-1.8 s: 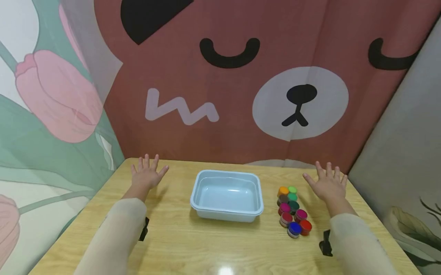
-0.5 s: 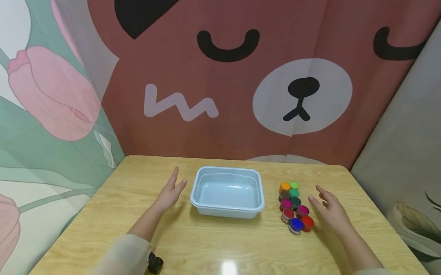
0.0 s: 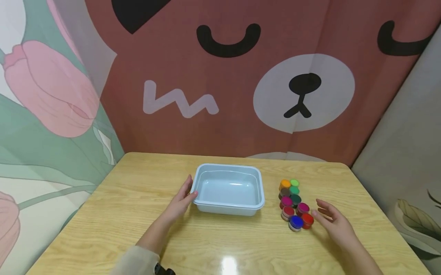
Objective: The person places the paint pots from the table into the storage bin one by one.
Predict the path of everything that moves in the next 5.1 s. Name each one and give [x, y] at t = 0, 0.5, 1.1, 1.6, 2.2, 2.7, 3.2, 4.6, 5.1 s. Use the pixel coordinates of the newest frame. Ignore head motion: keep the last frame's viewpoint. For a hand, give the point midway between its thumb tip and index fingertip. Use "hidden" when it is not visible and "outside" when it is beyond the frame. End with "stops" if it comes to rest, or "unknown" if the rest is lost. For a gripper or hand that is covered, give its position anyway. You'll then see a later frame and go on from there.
paint pot with bright red lid: [307, 221] [307, 221] [307, 221] [309, 218] [302, 205] [272, 183] [247, 172] [209, 179] [210, 183]
right hand: [317, 205] [312, 214] [309, 218] [309, 218] [303, 203] [272, 181] [245, 170] [208, 180] [209, 184]

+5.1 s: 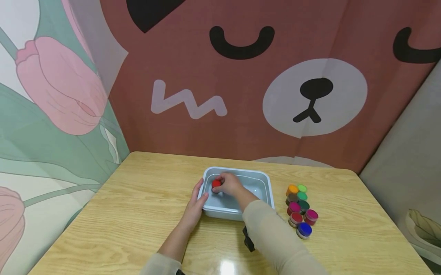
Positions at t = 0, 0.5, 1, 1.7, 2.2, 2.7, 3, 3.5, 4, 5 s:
right hand: [216, 186] [217, 184] [226, 175] [252, 169] [280, 179] [298, 197] [303, 205] [306, 216] [307, 222] [304, 227]

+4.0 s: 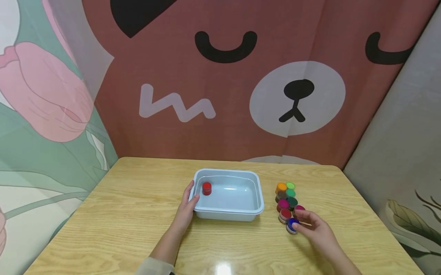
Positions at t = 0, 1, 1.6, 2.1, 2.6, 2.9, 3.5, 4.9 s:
paint pot with blue lid: [292, 225] [294, 225] [298, 222] [290, 210] [268, 196] [256, 188] [237, 176] [217, 186]
right hand: [295, 217] [292, 222] [295, 218] [286, 206] [265, 192] [254, 185] [234, 174] [214, 186]

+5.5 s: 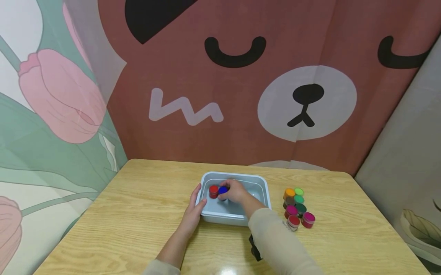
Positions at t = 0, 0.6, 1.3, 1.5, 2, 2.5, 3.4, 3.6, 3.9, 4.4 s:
right hand: [220, 193] [221, 193] [221, 188] [224, 184] [238, 176] [270, 174] [308, 200] [311, 205] [312, 210] [310, 214]

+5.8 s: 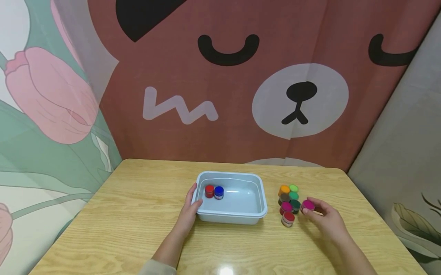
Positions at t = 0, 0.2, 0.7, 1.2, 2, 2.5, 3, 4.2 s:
paint pot with magenta lid: [308, 206] [305, 201] [282, 187] [262, 180] [235, 178] [231, 184] [230, 189] [229, 191]
right hand: [306, 203] [304, 198] [281, 184] [262, 177] [234, 177] [230, 185] [230, 190] [227, 191]

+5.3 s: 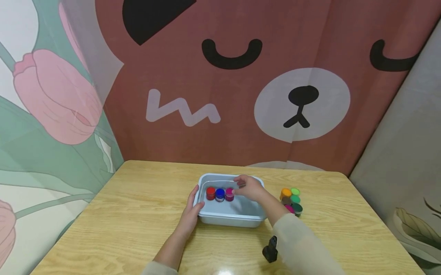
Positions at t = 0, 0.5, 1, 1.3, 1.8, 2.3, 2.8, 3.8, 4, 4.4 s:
right hand: [235, 187] [246, 183] [266, 184] [278, 188] [293, 195] [299, 202] [300, 206] [300, 208] [301, 208] [307, 204]

